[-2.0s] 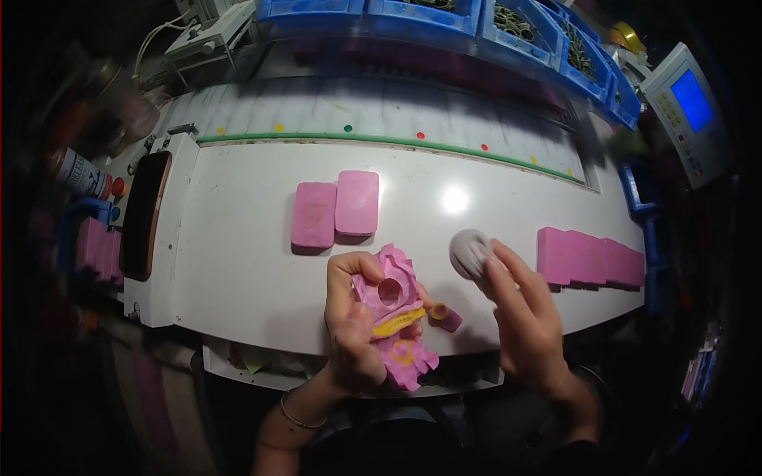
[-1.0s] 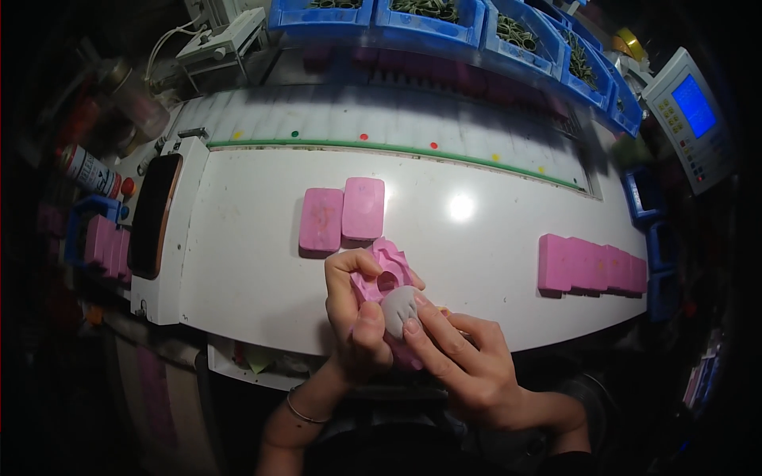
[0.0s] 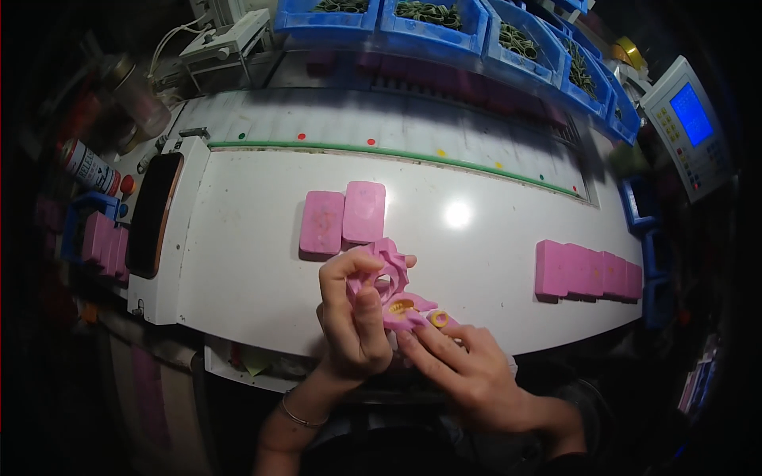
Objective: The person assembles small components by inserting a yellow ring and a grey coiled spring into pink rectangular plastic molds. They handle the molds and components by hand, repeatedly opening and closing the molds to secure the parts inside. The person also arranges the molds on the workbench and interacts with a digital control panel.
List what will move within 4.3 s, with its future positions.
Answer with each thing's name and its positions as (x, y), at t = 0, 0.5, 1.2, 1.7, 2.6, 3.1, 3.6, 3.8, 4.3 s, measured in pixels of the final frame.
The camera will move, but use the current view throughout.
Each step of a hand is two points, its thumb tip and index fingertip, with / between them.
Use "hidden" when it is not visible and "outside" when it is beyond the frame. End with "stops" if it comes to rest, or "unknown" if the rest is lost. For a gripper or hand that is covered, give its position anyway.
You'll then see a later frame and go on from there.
pink rubber mold: (395, 303) (393, 306) (429, 350) (423, 367) (377, 346) (396, 344) (404, 348) (417, 348) (416, 354)
grey cloth powder pouch: (431, 337) (462, 291) (488, 306) stops
pink mold plug with yellow ring: (442, 320) (442, 320) hidden hidden (481, 304) (444, 311) (414, 349) hidden hidden
left hand: (355, 279)/(364, 256) (366, 268)/(377, 238) (424, 361)/(438, 348) (435, 373)/(434, 365) (372, 339)/(372, 308) (363, 331)/(381, 291) (385, 327)/(405, 290) (392, 329)/(414, 296) (399, 339)/(413, 314)
right hand: (451, 372)/(414, 333) (478, 338)/(465, 289) (433, 338)/(440, 319) (418, 349)/(424, 328) (468, 297)/(478, 285) (448, 321)/(460, 318) (421, 344)/(430, 345) (416, 340)/(419, 326) (431, 353)/(418, 329)

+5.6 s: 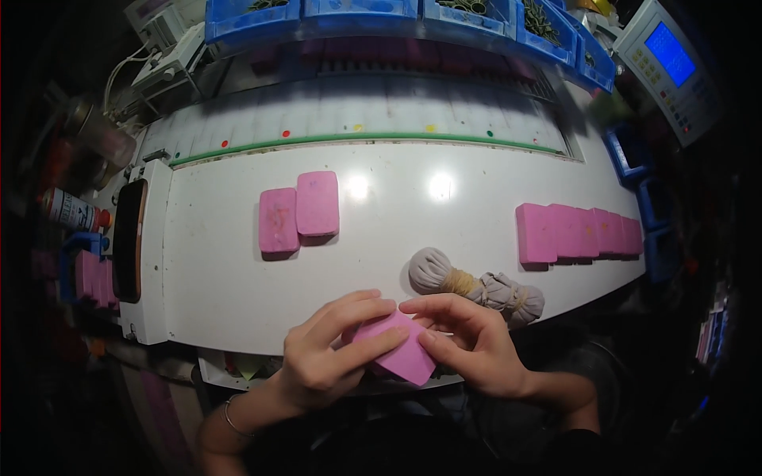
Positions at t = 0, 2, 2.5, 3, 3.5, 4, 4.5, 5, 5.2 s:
pink rubber mold: (400, 350) (410, 326) (382, 308) (368, 304) (231, 171) (155, 129) hidden hidden hidden
pink rubber mold: (318, 203) (318, 203) (318, 203) (318, 203) (318, 203) (314, 219) (342, 270) (336, 284) (288, 267)
pink mold plug with yellow ring: hidden hidden hidden hidden hidden hidden hidden (358, 303) (360, 351)
left hand: (376, 343)/(396, 325) (401, 347)/(389, 308) (382, 323)/(373, 288) (368, 315)/(366, 283) (229, 171)/(247, 189) (213, 116)/(200, 103) (361, 289)/(351, 244) (321, 290)/(343, 269) (252, 254)/(315, 253)
right hand: (423, 336)/(405, 312) (413, 351)/(440, 308) (388, 324)/(395, 291) (378, 316)/(380, 280) (333, 263)/(331, 193) (329, 246)/(331, 166) (361, 300)/(371, 256) (360, 314)/(351, 327) (372, 333)/(373, 346)

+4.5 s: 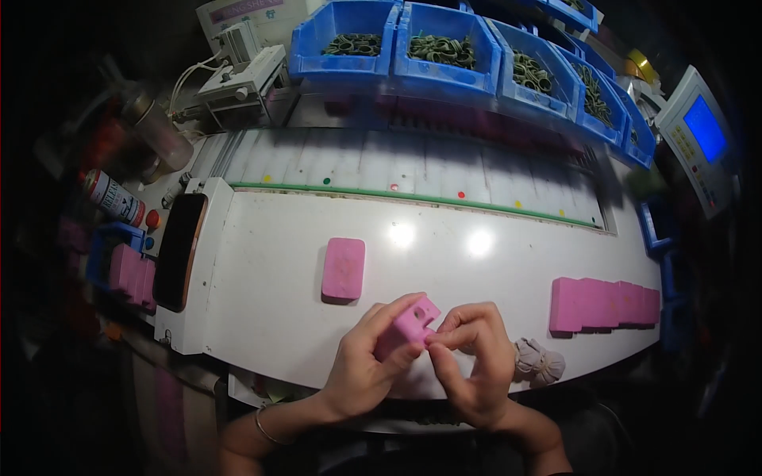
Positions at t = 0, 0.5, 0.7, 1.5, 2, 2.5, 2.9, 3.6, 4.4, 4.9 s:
pink rubber mold: (411, 325) (401, 335) (354, 312) (404, 343) (408, 367) (413, 379) (411, 402) (414, 405) (413, 419) (409, 413)
pink mold plug with yellow ring: hidden (417, 355) (409, 395) hidden hidden hidden (423, 351) stops
grey-green wax ring: hidden hidden (350, 310) (405, 337) (419, 360) (435, 385) (448, 374) (421, 365) (441, 398) (435, 400)
left hand: (427, 345)/(417, 301) (390, 341)/(403, 321) (323, 295)/(378, 302) (382, 328)/(423, 324) (377, 326)/(420, 340) (386, 322)/(437, 334) (432, 388)/(431, 359) (434, 383)/(429, 370) (437, 403)/(436, 392) (429, 400)/(432, 382)
right hand: (421, 352)/(438, 317) (418, 364)/(405, 374) (425, 381)/(420, 391) (409, 371)/(436, 335) (415, 367)/(419, 348) (428, 379)/(438, 371) (445, 369)/(448, 347) (449, 388)/(445, 364) (458, 401)/(459, 409) (465, 398)/(468, 387)

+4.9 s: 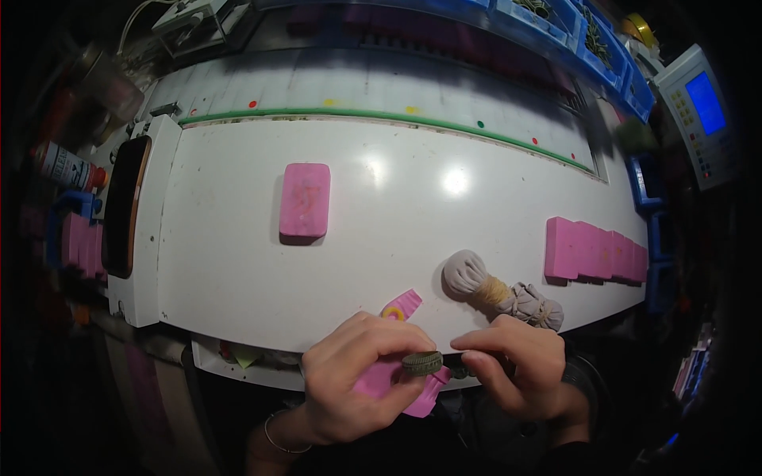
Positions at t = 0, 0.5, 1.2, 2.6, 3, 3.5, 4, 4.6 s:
pink rubber mold: (393, 381) (384, 390) (392, 406) (388, 401) (371, 380) (369, 379) (372, 388) (370, 382)
grey-green wax ring: (423, 362) (426, 374) (433, 380) (434, 377) (434, 374) (429, 373) (430, 378) (434, 378)
left hand: (415, 362)/(418, 341) (418, 362)/(421, 341) (427, 391)/(428, 347) (432, 393)/(431, 350) (427, 382)/(430, 343) (424, 382)/(430, 338) (435, 382)/(424, 334) (421, 380)/(431, 346)
right hand: (459, 357)/(461, 344) (436, 381)/(435, 348) (448, 393)/(445, 376) (457, 372)/(437, 379) (453, 372)/(434, 372) (455, 371)/(433, 372) (457, 377)/(435, 377) (449, 382)/(435, 376)

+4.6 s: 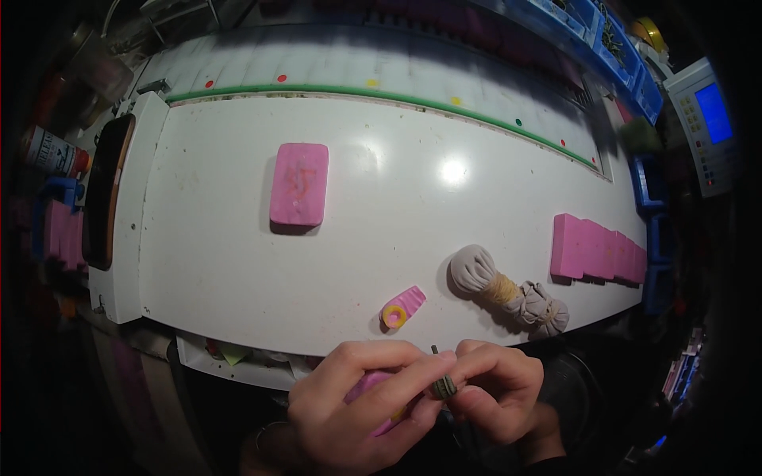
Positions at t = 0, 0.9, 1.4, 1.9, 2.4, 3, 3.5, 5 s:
pink rubber mold: (374, 390) (387, 419) (377, 407) (367, 389) (366, 389) (382, 403) (138, 289) (415, 360)
grey-green wax ring: (443, 386) (443, 387) (441, 387) (438, 383) (435, 379) (427, 358) (112, 238) hidden
left hand: (428, 387)/(445, 353) (446, 397)/(440, 353) (441, 400)/(433, 360) (426, 390)/(447, 351) (425, 386)/(441, 344) (421, 371)/(422, 318) (120, 250)/(105, 225) (469, 385)/(435, 251)
right hand: (458, 389)/(442, 382) (467, 396)/(441, 387) (465, 392)/(441, 387) (456, 393)/(439, 380) (457, 388)/(436, 377) (455, 364)/(438, 353) (414, 348)/(392, 343) (439, 286)/(417, 300)

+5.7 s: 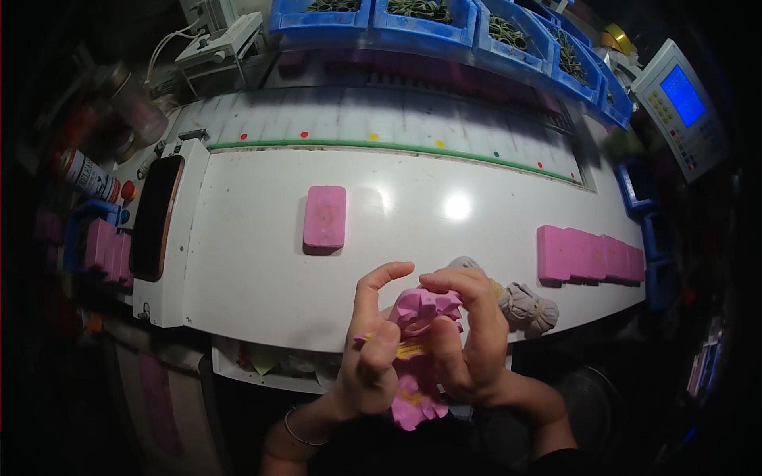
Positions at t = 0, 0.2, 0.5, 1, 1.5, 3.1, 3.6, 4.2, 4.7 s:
grey cloth powder pouch: (504, 297) (504, 297) (504, 297) (504, 297) (467, 303) (465, 276) (407, 294) (404, 294) (399, 298)
pink rubber mold: (416, 355) (409, 350) (394, 343) (397, 334) (398, 316) (399, 323) (391, 281) (392, 287) (397, 276)
left hand: (391, 319)/(403, 269) (372, 316)/(385, 263) (364, 320)/(358, 254) (372, 301)/(401, 263) (365, 275)/(395, 244) (377, 293)/(395, 259) (367, 270)/(369, 230) (367, 266)/(371, 231) (356, 260)/(372, 238)
right hand: (428, 323)/(432, 275) (441, 306)/(416, 259) (420, 295)/(390, 248) (422, 301)/(432, 230) (467, 330)/(454, 296) (469, 301)/(470, 246) (438, 325)/(418, 299) (442, 325)/(416, 291) (434, 336)/(405, 291)

